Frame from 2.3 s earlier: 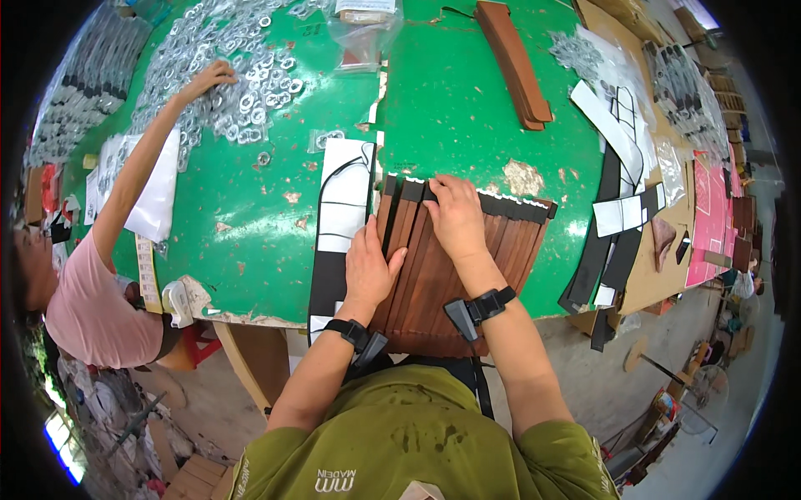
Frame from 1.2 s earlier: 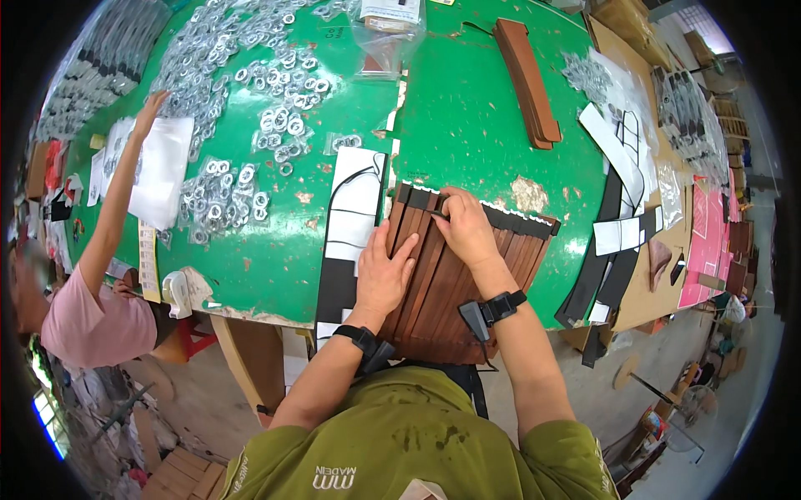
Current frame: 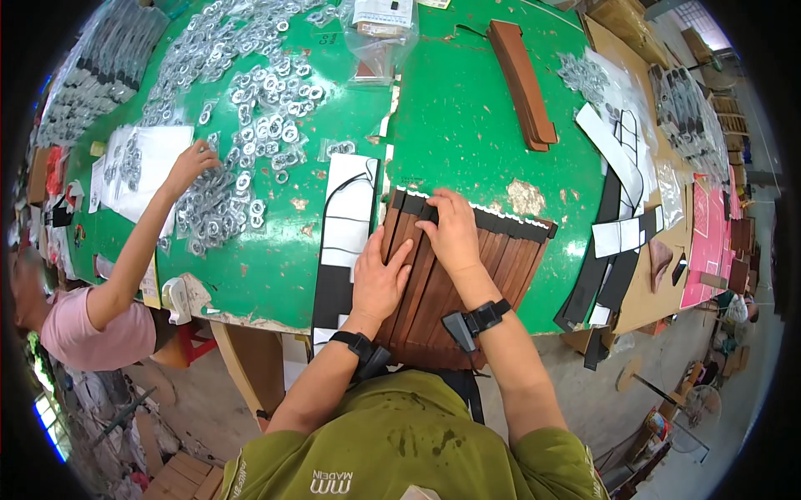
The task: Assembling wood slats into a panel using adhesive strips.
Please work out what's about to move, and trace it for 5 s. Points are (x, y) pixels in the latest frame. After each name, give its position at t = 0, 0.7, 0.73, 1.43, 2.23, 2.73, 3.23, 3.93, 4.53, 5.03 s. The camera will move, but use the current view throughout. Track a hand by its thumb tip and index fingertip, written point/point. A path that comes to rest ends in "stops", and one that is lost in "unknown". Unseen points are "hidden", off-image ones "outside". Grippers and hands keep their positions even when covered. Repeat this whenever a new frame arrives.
long black-and-white adhesive sheet: (339, 261) (339, 261) (339, 261) (339, 261) (339, 261) (339, 261) (339, 261) (319, 267) (555, 229) (568, 228)
shorter black-and-white adhesive sheet: (631, 232) (631, 232) (631, 232) (631, 232) (631, 232) (631, 232) (631, 232) (631, 232) (631, 232) (617, 223)
right hand: (421, 219)/(433, 198) (423, 222)/(431, 197) (423, 222)/(431, 197) (422, 223)/(428, 197) (428, 221)/(433, 199) (428, 220)/(429, 198) (422, 227)/(429, 192) (390, 273)/(407, 230) (559, 261)/(572, 219) (610, 238)/(617, 242)

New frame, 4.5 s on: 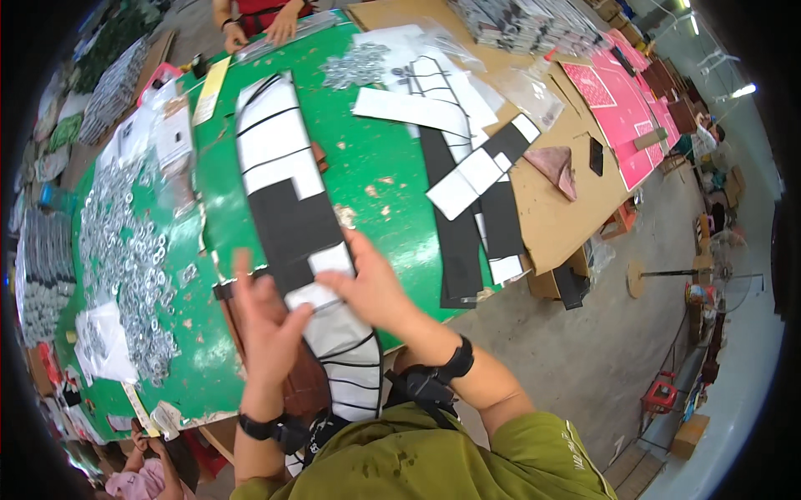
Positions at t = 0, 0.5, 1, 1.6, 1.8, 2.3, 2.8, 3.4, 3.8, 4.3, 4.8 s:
long black-and-white adhesive sheet: (308, 250) (398, 216) stops
shorter black-and-white adhesive sheet: (486, 166) (479, 166) (502, 150) (264, 450) (259, 480) (300, 480) (312, 473) (316, 465) (309, 446) (315, 428) (315, 428)
brown wood slat: (233, 327) (233, 327) (233, 327) (233, 327) (233, 327) (233, 327) (233, 327) (233, 327) (233, 327) (246, 343) (243, 344)
left hand: (306, 309)/(248, 248) (398, 248)/(378, 223) (400, 304)/(385, 287) (269, 469)/(254, 459) (266, 486)/(246, 481) (266, 481)/(261, 470) (270, 458)/(266, 449) (289, 447)/(281, 448) (287, 419)/(278, 417) (281, 401)/(276, 400) (280, 403)/(274, 402)
right hand: (317, 278)/(329, 226) (482, 185)/(498, 182) (514, 152)/(522, 142) (327, 445)/(304, 438) (294, 452)/(267, 446) (267, 456)/(247, 438) (288, 466)/(272, 465) (274, 400)/(269, 393) (286, 405)/(270, 391) (288, 391)/(269, 377) (287, 395)/(269, 380)

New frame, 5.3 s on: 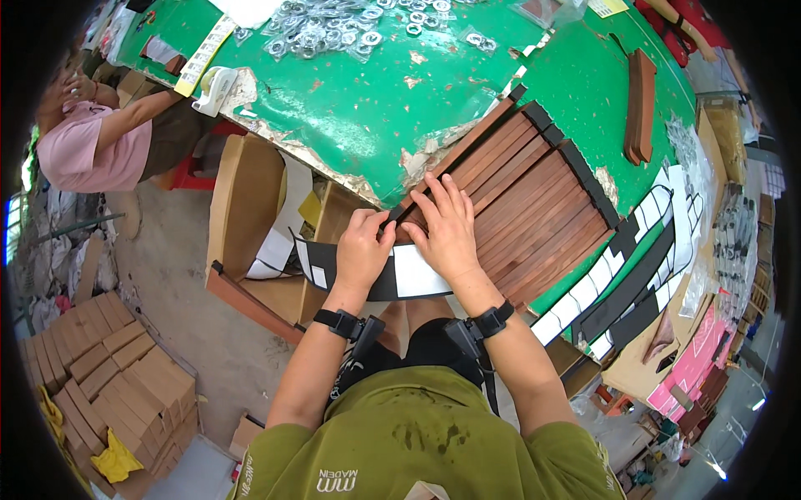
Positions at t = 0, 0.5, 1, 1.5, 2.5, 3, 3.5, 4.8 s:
shorter black-and-white adhesive sheet: (380, 278) (380, 278) (380, 278) (380, 278) (380, 278) (368, 297) (367, 314) (385, 304)
brown wood slat: (461, 147) (461, 150) (456, 150) (420, 144) (160, 53) stops
small black adhesive strip: (396, 214) (391, 222) (392, 220) (344, 179) hidden hidden hidden hidden
left hand: (391, 224)/(384, 214) (393, 226)/(387, 217) (391, 230)/(384, 220) (334, 191)/(336, 185) (342, 197)/(328, 181) (370, 227)/(353, 213) (365, 241)/(366, 229) (389, 282)/(387, 264)
right hand: (408, 226)/(418, 194) (411, 228)/(395, 205) (413, 230)/(390, 213) (443, 199)/(458, 165) (374, 268)/(368, 242) (376, 300)/(367, 280) (368, 308)/(371, 293) (403, 279)/(398, 263)

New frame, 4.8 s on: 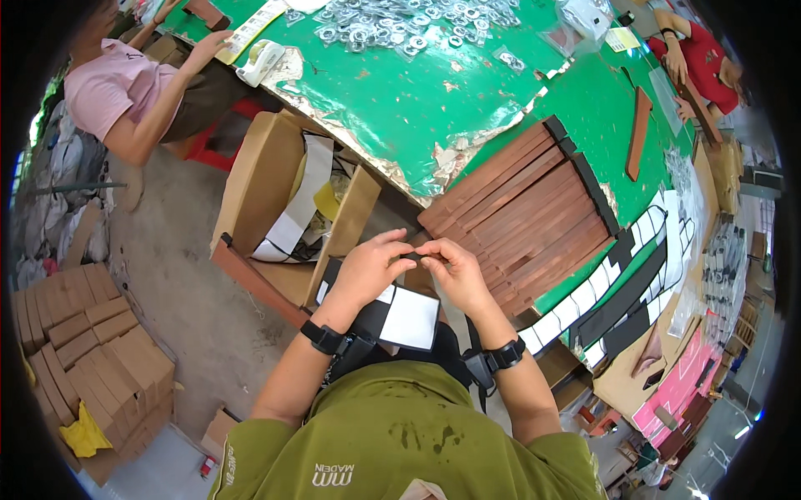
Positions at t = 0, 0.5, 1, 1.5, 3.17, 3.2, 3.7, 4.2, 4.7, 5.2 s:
shorter black-and-white adhesive sheet: (382, 312) (382, 312) (382, 312) (382, 312) (382, 312) (382, 312) (382, 312) (382, 312) (382, 312) (397, 294)
small black adhesive strip: (412, 256) (419, 221) (429, 219) (426, 218) (417, 212) (416, 212) (415, 214) (414, 209) (422, 205) (422, 205)
left hand: (411, 265)/(408, 248) (420, 232)/(410, 218) (429, 232)/(420, 218) (424, 228)/(417, 215) (416, 220)/(411, 205) (416, 219)/(411, 205) (411, 224)/(406, 215) (406, 217)/(400, 198) (404, 216)/(390, 193) (403, 223)/(386, 205)
right hand: (425, 262)/(422, 246) (427, 239)/(449, 206) (433, 242)/(449, 214) (432, 242)/(444, 206) (429, 241)/(426, 200) (430, 240)/(424, 200) unknown

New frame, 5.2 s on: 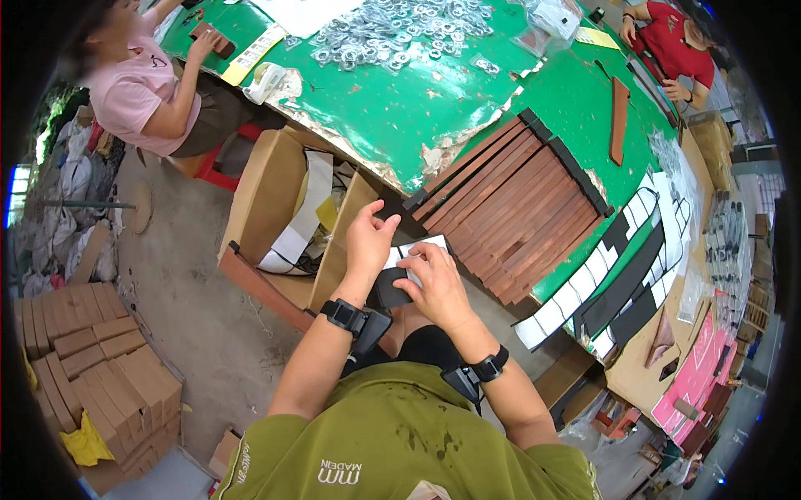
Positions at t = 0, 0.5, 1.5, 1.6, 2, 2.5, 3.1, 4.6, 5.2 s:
shorter black-and-white adhesive sheet: (394, 282) (406, 264) (406, 264) (406, 264) (406, 264) (406, 264) (406, 264) (398, 273) (417, 263)
brown wood slat: (476, 170) (476, 170) (480, 167) (480, 167) (479, 165) (480, 162) (474, 165) (464, 149) (464, 149)
small black adhesive strip: hidden (433, 245) (425, 212) (425, 212) (425, 211) (421, 214) (417, 216) hidden hidden
left hand: (397, 217)/(381, 203) (417, 264)/(414, 230) (420, 222)/(413, 214) (420, 223)/(413, 214) (421, 223)/(414, 215) (420, 225)/(413, 217) (412, 227)/(405, 219) (405, 212)/(391, 199) (432, 256)/(429, 237)
right hand: (399, 285)/(402, 264) (439, 250)/(446, 242) (432, 233)/(447, 199) (432, 233)/(446, 199) (431, 233)/(446, 199) (432, 231)/(430, 200) (432, 229)/(426, 200) (400, 280)/(412, 269) (438, 246)/(445, 241)

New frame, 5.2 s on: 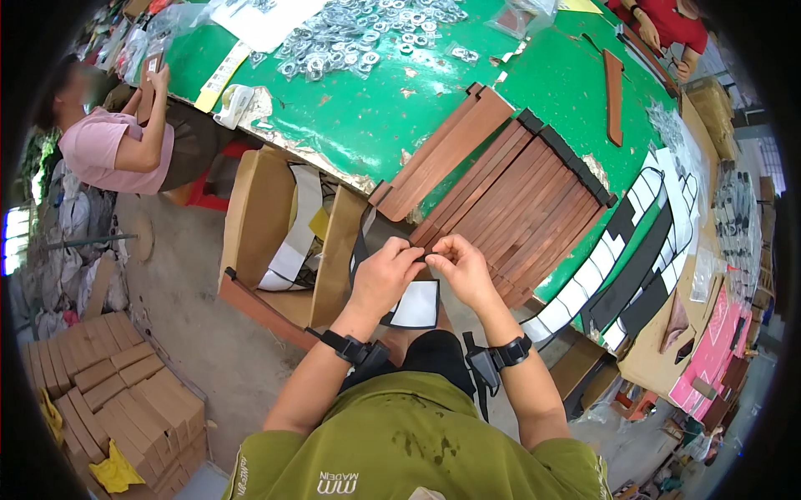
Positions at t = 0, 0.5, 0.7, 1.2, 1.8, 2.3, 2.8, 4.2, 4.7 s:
brown wood slat: (468, 180) (473, 170) (476, 169) (475, 166) (478, 167) (476, 167) (466, 162) stops
small black adhesive strip: (422, 256) (419, 229) (416, 227) (416, 223) (414, 226) (413, 229) (394, 212) (395, 224) (392, 220)
left hand: (423, 269)/(418, 250) (417, 239)/(407, 232) (414, 235)/(405, 229) (413, 236)/(405, 227) (413, 236)/(406, 226) (408, 240)/(401, 230) (391, 223)/(383, 219) (393, 235)/(386, 226) (388, 229)/(381, 221)
right hand: (430, 258)/(436, 251) (433, 247)/(439, 219) (431, 249)/(437, 218) (431, 249)/(436, 217) (430, 248)/(425, 216) (431, 247)/(423, 215) (426, 238)/(437, 205) (413, 242)/(408, 213) (407, 238)/(403, 208)

